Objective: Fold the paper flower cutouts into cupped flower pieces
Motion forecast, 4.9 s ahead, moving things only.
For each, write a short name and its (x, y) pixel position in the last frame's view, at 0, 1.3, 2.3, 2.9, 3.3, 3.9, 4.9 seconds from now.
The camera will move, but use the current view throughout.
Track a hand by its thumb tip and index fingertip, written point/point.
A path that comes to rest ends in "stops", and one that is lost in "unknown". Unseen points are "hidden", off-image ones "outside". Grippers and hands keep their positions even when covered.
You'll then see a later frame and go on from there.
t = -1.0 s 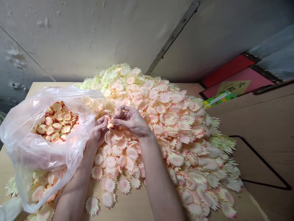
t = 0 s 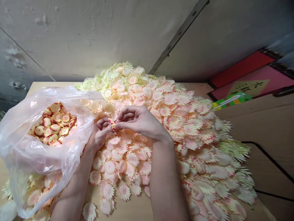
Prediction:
stack of red-tipped paper flower cutouts: (113, 126) (112, 125) (114, 122) (113, 122) (110, 120) (119, 120) (96, 210)
left hand: (115, 127)/(111, 123) (115, 128)/(108, 122) (110, 124)/(109, 125) (111, 124)/(108, 127) (105, 123)/(103, 125) (115, 124)/(114, 126) (103, 198)/(102, 214)
right hand: (114, 129)/(119, 121) (117, 127)/(120, 124) (121, 122)/(123, 124) (114, 123)/(117, 117) (116, 115)/(117, 112) (126, 123)/(122, 119) (195, 179)/(195, 177)

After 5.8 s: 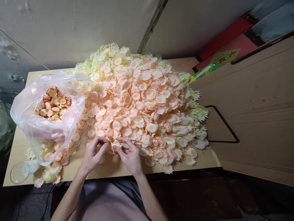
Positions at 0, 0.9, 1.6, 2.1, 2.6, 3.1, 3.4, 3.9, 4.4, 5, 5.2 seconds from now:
stack of red-tipped paper flower cutouts: (111, 145) (113, 151) (110, 138) (112, 135) (110, 139) (115, 146) (116, 139) (114, 144) (112, 144) (115, 137) (110, 134)
left hand: (108, 144)/(108, 145) (108, 147)/(107, 150) (107, 140)/(106, 136) (108, 138)/(106, 135) (112, 142)/(109, 144) (93, 126)/(92, 126) (104, 137)/(103, 131) (115, 147)/(113, 148) (98, 129)/(97, 131) (110, 141)/(108, 133) (108, 139)/(106, 135)
right hand: (113, 146)/(115, 140) (109, 152)/(116, 148) (111, 138)/(116, 133) (109, 138)/(114, 133) (109, 139)/(113, 135) (114, 146)/(116, 146) (115, 141)/(119, 135) (111, 143)/(116, 137) (111, 146)/(115, 145) (114, 139)/(111, 140) (111, 138)/(111, 133)

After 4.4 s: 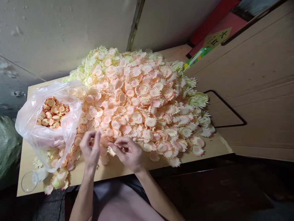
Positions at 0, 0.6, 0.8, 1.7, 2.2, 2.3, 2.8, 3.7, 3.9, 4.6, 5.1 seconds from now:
stack of red-tipped paper flower cutouts: (112, 144) (114, 138) (109, 135) (106, 143) (111, 141) (110, 139) (114, 142) (112, 148) (113, 153) (108, 139) (112, 154)
left hand: (97, 132)/(97, 134) (110, 142)/(108, 135) (108, 140)/(106, 136) (104, 145)/(96, 146) (101, 137)/(95, 139) (106, 138)/(100, 140) (108, 137)/(99, 144) (109, 142)/(109, 147) (104, 142)/(104, 146) (102, 138)/(102, 143) (90, 131)/(91, 135)
right hand: (111, 146)/(114, 145) (113, 139)/(111, 141) (111, 139)/(111, 134) (100, 145)/(107, 140) (110, 144)/(115, 137) (110, 142)/(114, 135) (115, 144)/(121, 142) (114, 147)/(117, 146) (116, 160)/(123, 157) (105, 144)/(110, 137) (109, 154)/(114, 145)

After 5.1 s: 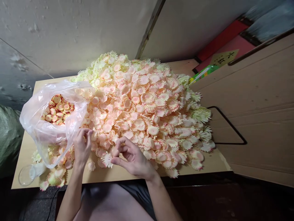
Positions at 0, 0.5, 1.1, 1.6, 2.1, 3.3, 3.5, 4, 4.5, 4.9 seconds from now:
stack of red-tipped paper flower cutouts: (113, 156) (110, 148) (110, 142) (114, 143) (116, 145) (112, 148) (114, 147) (111, 147) (110, 152) (112, 147)
left hand: (92, 131)/(94, 135) (101, 138)/(99, 129) (109, 143)/(110, 135) (109, 144)/(110, 140) (114, 148)/(113, 148) (113, 148)/(110, 147) (115, 149)/(111, 150) (107, 143)/(106, 147) (104, 144)/(103, 147) (107, 148)/(107, 151)
right hand: (110, 155)/(116, 147) (110, 148)/(110, 139) (110, 145)/(110, 136) (113, 145)/(120, 142) (115, 145)/(122, 144) (113, 154)/(116, 146) (113, 154)/(117, 145) (115, 150)/(123, 148) (117, 159)/(129, 165) (116, 150)/(119, 147)

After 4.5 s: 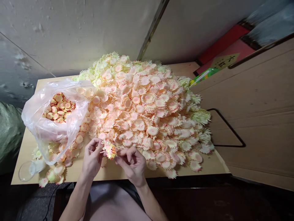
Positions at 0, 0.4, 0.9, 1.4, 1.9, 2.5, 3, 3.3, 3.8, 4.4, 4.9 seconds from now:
stack of red-tipped paper flower cutouts: (110, 150) (111, 146) (110, 147) (109, 148) (110, 146) (109, 143) (119, 150) (116, 149) (119, 147) (117, 147) (111, 145)
cupped peach paper flower piece: hidden hidden hidden hidden hidden hidden (91, 145) (96, 159) (100, 153) (107, 164) (104, 165)
left hand: (105, 142)/(103, 145) (107, 146)/(107, 149) (109, 148)/(107, 150) (100, 140)/(98, 146) (107, 149)/(106, 151) (106, 146)/(105, 145) (91, 148)/(91, 147) (96, 163)/(99, 162) (99, 157)/(103, 154) (108, 175)/(110, 165) (108, 148)/(107, 144)
right hand: (116, 157)/(128, 163) (115, 148)/(119, 146) (112, 151)/(116, 147) (116, 151)/(122, 151) (107, 158)/(112, 149) (110, 151)/(107, 154) (122, 155)/(118, 154) (119, 152)/(116, 144) (120, 149)/(119, 147) (115, 148)/(116, 143) (111, 147)/(112, 140)

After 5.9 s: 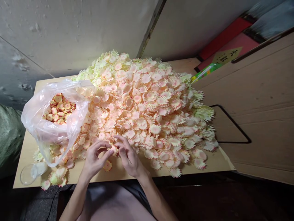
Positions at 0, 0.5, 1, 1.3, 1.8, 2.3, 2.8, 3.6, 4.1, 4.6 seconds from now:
stack of red-tipped paper flower cutouts: (114, 150) (111, 148) (110, 148) (124, 146) (115, 147) (115, 147) (115, 149) (115, 148) stops
left hand: (113, 150)/(112, 149) (109, 146)/(108, 148) (109, 147)/(106, 146) (84, 134)/(82, 134) (111, 147)/(108, 140) (109, 145)/(109, 144) (115, 152)/(115, 152) (114, 152)/(113, 151) (112, 151)/(111, 152) (106, 145)/(106, 147)
right hand: (117, 147)/(112, 137) (113, 149)/(112, 136) (113, 149)/(114, 142) (123, 149)/(123, 143) (116, 148)/(114, 138) (114, 148)/(116, 139) (115, 148)/(116, 141) (112, 154)/(113, 141) (112, 156)/(113, 142) (116, 151)/(116, 145)

